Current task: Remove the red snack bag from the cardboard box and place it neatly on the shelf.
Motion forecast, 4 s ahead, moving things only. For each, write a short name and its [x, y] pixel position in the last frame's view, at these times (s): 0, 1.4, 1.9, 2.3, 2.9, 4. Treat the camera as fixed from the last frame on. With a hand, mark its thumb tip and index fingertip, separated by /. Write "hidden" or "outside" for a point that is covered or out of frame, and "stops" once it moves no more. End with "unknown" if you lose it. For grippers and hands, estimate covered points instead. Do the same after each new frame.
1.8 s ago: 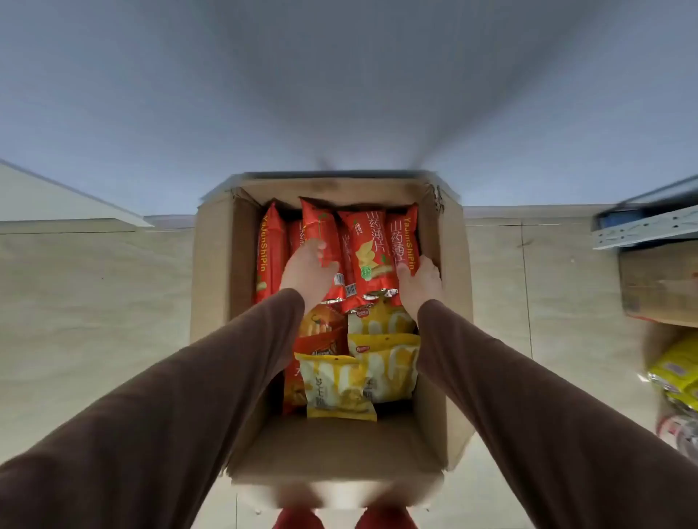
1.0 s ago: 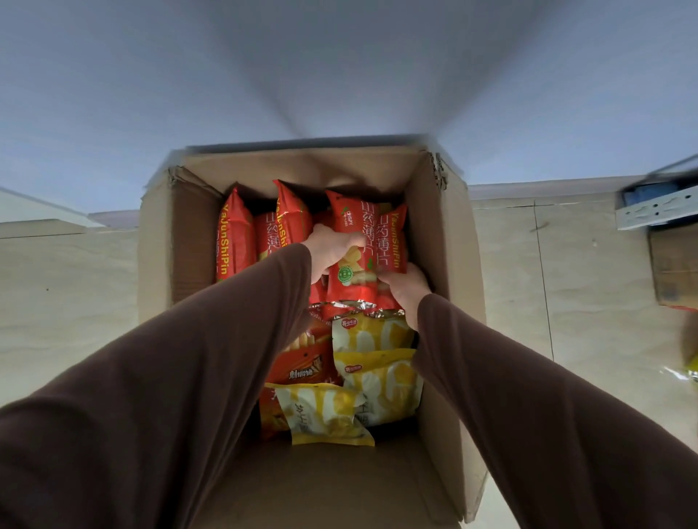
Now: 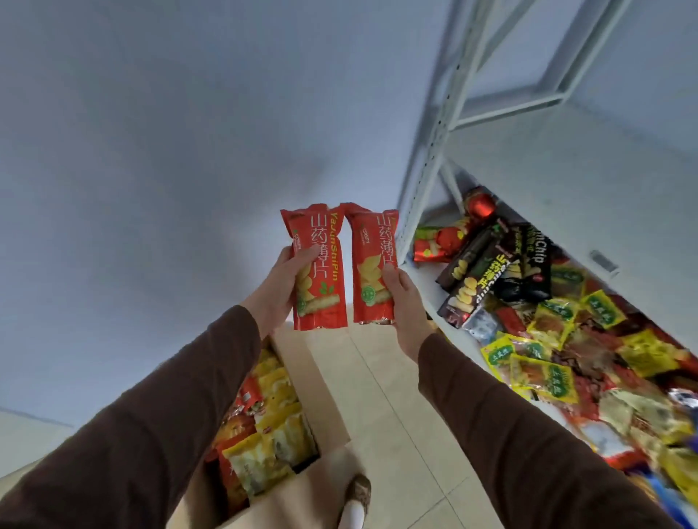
red yam chips bag: [316, 267] [609, 82] stops
red yam chips bag: [373, 264] outside [682, 78] [688, 77] stops
left hand: [322, 248]/[317, 250] [643, 65]/[626, 61] [629, 70]/[625, 64] [614, 78]/[601, 70] [555, 140]/[549, 127] [212, 377]/[203, 364]
right hand: [379, 267]/[376, 272] [663, 112]/[689, 109] [648, 106]/[672, 104] [659, 111]/[685, 115] [606, 161]/[611, 145] [290, 363]/[295, 343]

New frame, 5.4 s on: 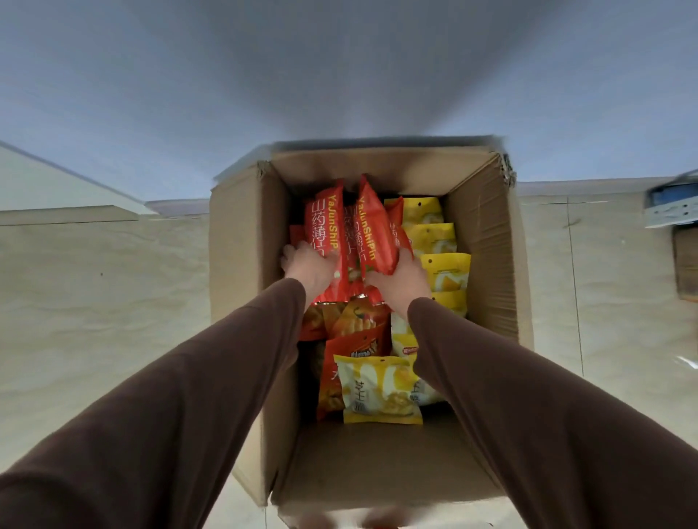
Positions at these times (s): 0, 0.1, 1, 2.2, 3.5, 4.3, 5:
left hand: [333, 253]/[302, 249] [344, 270]/[316, 253] unknown

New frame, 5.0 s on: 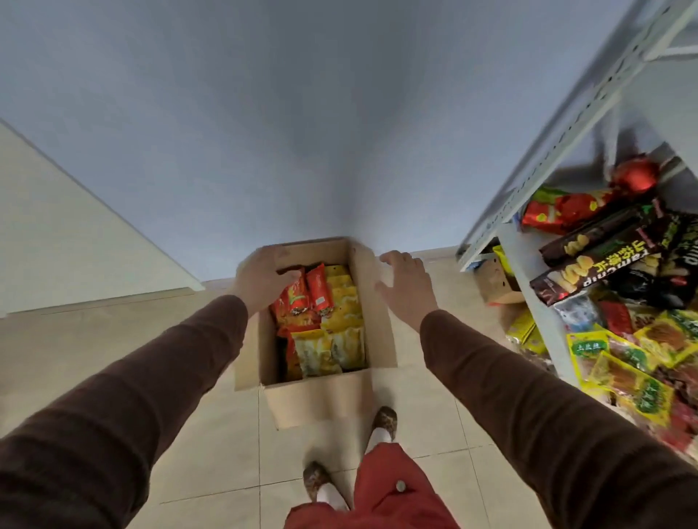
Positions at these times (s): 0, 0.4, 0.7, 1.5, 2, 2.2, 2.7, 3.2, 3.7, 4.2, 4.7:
red yam chips bag: [297, 292] [297, 292] [297, 292] [297, 288] [294, 287] [294, 277] [298, 288] [283, 266] [427, 166] outside outside
red yam chips bag: [318, 289] [318, 289] [318, 289] [318, 282] [322, 278] [316, 275] [318, 290] [315, 268] [488, 172] outside outside
left hand: [300, 272]/[289, 256] [272, 280]/[263, 271] [274, 283]/[267, 279] [298, 277]/[286, 284] [296, 284]/[290, 283] [299, 282]/[294, 276] [303, 287]/[298, 278] [296, 250]/[288, 244] [444, 160]/[433, 144] outside outside
right hand: [377, 280]/[384, 260] [326, 280]/[333, 270] [311, 287]/[316, 280] [314, 300]/[332, 282] [316, 291]/[329, 286] [311, 289]/[325, 283] [310, 302]/[323, 295] [308, 282]/[322, 275] [466, 195]/[491, 192] outside outside

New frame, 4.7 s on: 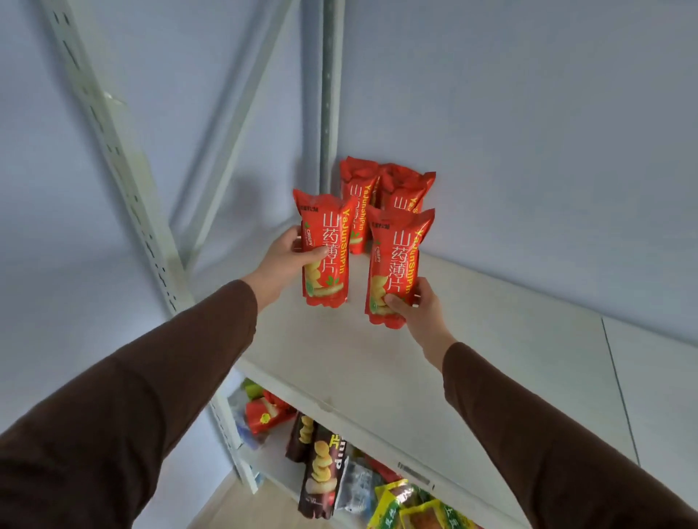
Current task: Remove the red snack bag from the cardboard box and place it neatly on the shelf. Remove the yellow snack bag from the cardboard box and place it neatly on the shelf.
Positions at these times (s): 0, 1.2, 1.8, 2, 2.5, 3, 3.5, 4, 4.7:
red yam chips bag: [325, 249] [339, 218] stops
red yam chips bag: [395, 266] [383, 229] stops
left hand: [332, 249]/[321, 234] [333, 236]/[323, 222] [280, 415]/[262, 384] outside unknown
right hand: [386, 296]/[401, 283] [381, 267]/[402, 256] [342, 431]/[334, 395] outside/[277, 520] outside outside outside outside outside

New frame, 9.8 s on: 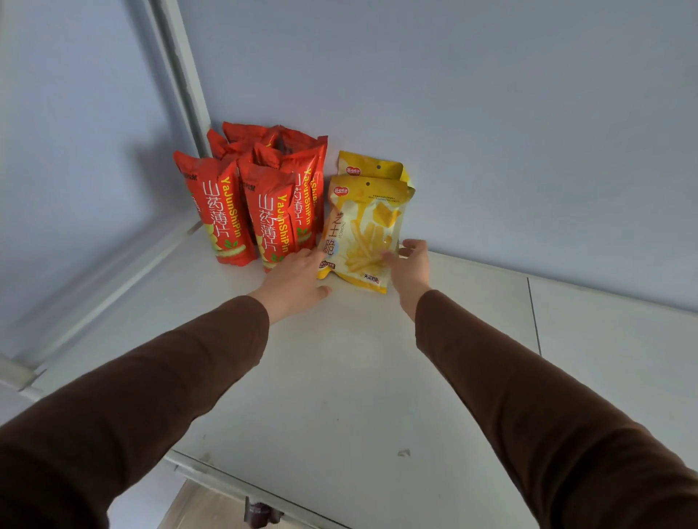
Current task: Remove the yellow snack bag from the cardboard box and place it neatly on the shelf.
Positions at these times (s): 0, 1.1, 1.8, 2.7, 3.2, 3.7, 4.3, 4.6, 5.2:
yellow cheese crisps bag: [365, 232] [361, 216] stops
yellow cheese crisps bag: hidden hidden outside outside outside outside outside [155, 523] [339, 293]
yellow cheese crisps bag: hidden hidden outside outside outside outside outside outside [461, 355]
left hand: [329, 288]/[324, 253] outside outside outside outside outside outside outside [322, 286]/[316, 278]
right hand: [384, 250]/[402, 244] outside outside outside outside outside outside outside [468, 387]/[472, 373]

